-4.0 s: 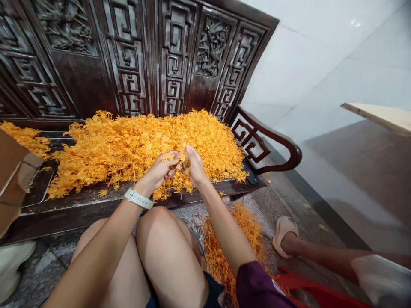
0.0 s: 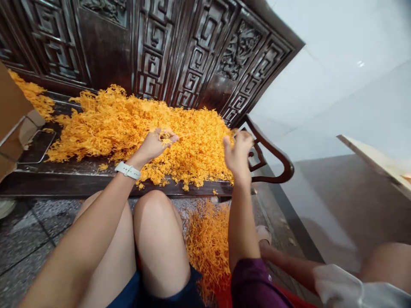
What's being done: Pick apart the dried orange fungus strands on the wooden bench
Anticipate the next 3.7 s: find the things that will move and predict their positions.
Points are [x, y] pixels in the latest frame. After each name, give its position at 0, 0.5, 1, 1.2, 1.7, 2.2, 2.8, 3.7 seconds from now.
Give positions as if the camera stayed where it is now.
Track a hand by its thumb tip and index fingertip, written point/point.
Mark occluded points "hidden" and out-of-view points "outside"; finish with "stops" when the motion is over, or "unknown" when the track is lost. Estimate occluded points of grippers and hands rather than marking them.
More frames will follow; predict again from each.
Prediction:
branched orange fungus sprig: [167, 136] [165, 135] [162, 135] [169, 140] [184, 150] [176, 139] [185, 146] [155, 122]
right hand: [243, 139]/[236, 130] [189, 160]/[195, 172] [214, 152]/[210, 150] [200, 160]/[198, 160] [188, 153]/[188, 156] [185, 187]/[186, 192] [199, 159]/[206, 148] [175, 257]/[169, 255]

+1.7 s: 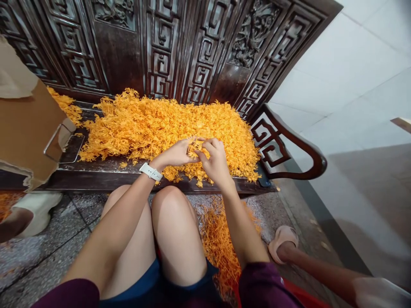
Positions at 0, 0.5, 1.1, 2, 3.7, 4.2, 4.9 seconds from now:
branched orange fungus sprig: [195, 147] [186, 137] [196, 143] [166, 122] [170, 126] [190, 142] [176, 62]
left hand: [200, 161]/[205, 144] [196, 139]/[192, 145] [198, 144]/[196, 149] [173, 120]/[170, 130] [178, 122]/[178, 126] [187, 140]/[193, 142] [161, 20]/[172, 38]
right hand: [199, 151]/[199, 153] [196, 184]/[197, 189] [210, 155]/[217, 144] [187, 252]/[183, 249] [203, 141]/[208, 129] [202, 157]/[201, 163] [192, 161]/[195, 143]

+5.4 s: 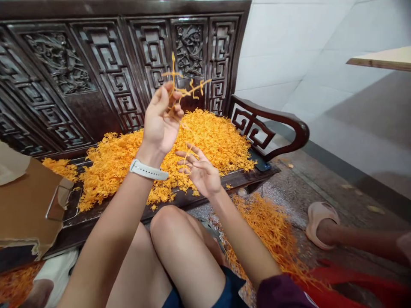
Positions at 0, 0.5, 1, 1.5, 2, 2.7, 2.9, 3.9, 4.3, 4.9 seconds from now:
branched orange fungus sprig: hidden hidden hidden hidden hidden [166, 162] [178, 155] [178, 141] [165, 143] [179, 148]
left hand: [168, 84]/[176, 84] [166, 186]/[166, 180] [164, 171]/[161, 174] [159, 143]/[158, 148] [153, 156]/[151, 158] [164, 160]/[159, 156] [175, 157]/[167, 150] [169, 142]/[170, 142] [164, 143]/[165, 145] [180, 149]/[179, 156]
right hand: [191, 159]/[186, 146] [258, 222]/[269, 219] [190, 197]/[189, 181] [180, 169]/[181, 155] [183, 176]/[180, 158] [170, 162]/[169, 165] [183, 148]/[181, 149] [191, 129]/[192, 141] [222, 133]/[222, 134] [178, 140]/[182, 143]

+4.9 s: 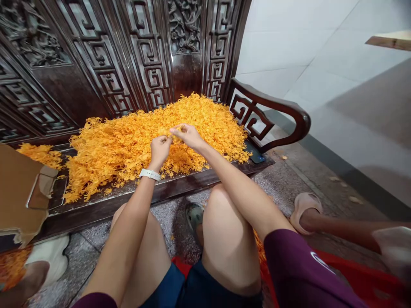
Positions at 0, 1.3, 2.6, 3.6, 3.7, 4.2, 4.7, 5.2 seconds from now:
branched orange fungus sprig: [171, 137] [171, 138] [172, 123] [158, 111] [156, 112] [112, 110] [149, 121] [155, 115]
left hand: [172, 138]/[171, 146] [170, 143]/[166, 155] [175, 121]/[166, 130] [152, 109]/[154, 115] [150, 111]/[151, 117] [116, 112]/[114, 119] [143, 121]/[144, 128] [150, 117]/[151, 126]
right hand: [168, 128]/[174, 131] [203, 104]/[199, 117] [174, 120]/[177, 120] [151, 127]/[163, 131] [149, 129]/[161, 134] [155, 140]/[159, 133] [160, 127]/[161, 126] [154, 127]/[150, 140]

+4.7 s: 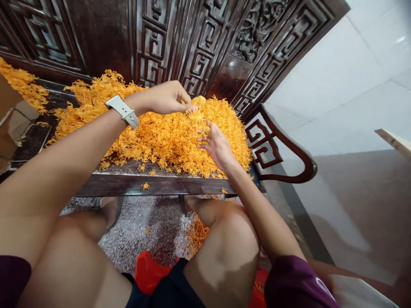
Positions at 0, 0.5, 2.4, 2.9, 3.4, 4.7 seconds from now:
branched orange fungus sprig: [197, 112] [209, 110] [204, 96] [207, 107] [167, 84] [177, 89]
left hand: [195, 110]/[185, 116] [205, 109]/[197, 118] [200, 103]/[192, 110] [200, 109]/[196, 115] [163, 92]/[164, 93] [176, 102]/[183, 106]
right hand: [210, 125]/[203, 122] [208, 124]/[189, 133] [227, 118]/[222, 133] [202, 132]/[202, 147] [187, 164]/[187, 172] [184, 178]/[180, 173]

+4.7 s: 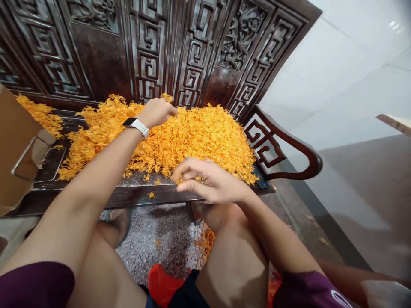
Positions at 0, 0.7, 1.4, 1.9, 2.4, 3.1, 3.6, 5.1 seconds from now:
branched orange fungus sprig: [170, 103] [192, 113] [178, 97] [209, 126] [175, 84] [217, 120] [218, 99] [203, 99]
left hand: [171, 114]/[177, 117] [190, 131]/[192, 137] [177, 96]/[170, 107] [201, 123]/[194, 131] [167, 89]/[167, 97] [222, 121]/[211, 127] [218, 112]/[207, 120] [195, 113]/[196, 110]
right hand: [178, 180]/[175, 177] [201, 132]/[203, 135] [216, 127]/[213, 130] [217, 126]/[218, 135] [250, 297]/[242, 271] [216, 126]/[213, 133] [199, 154]/[207, 157] [212, 127]/[218, 134]

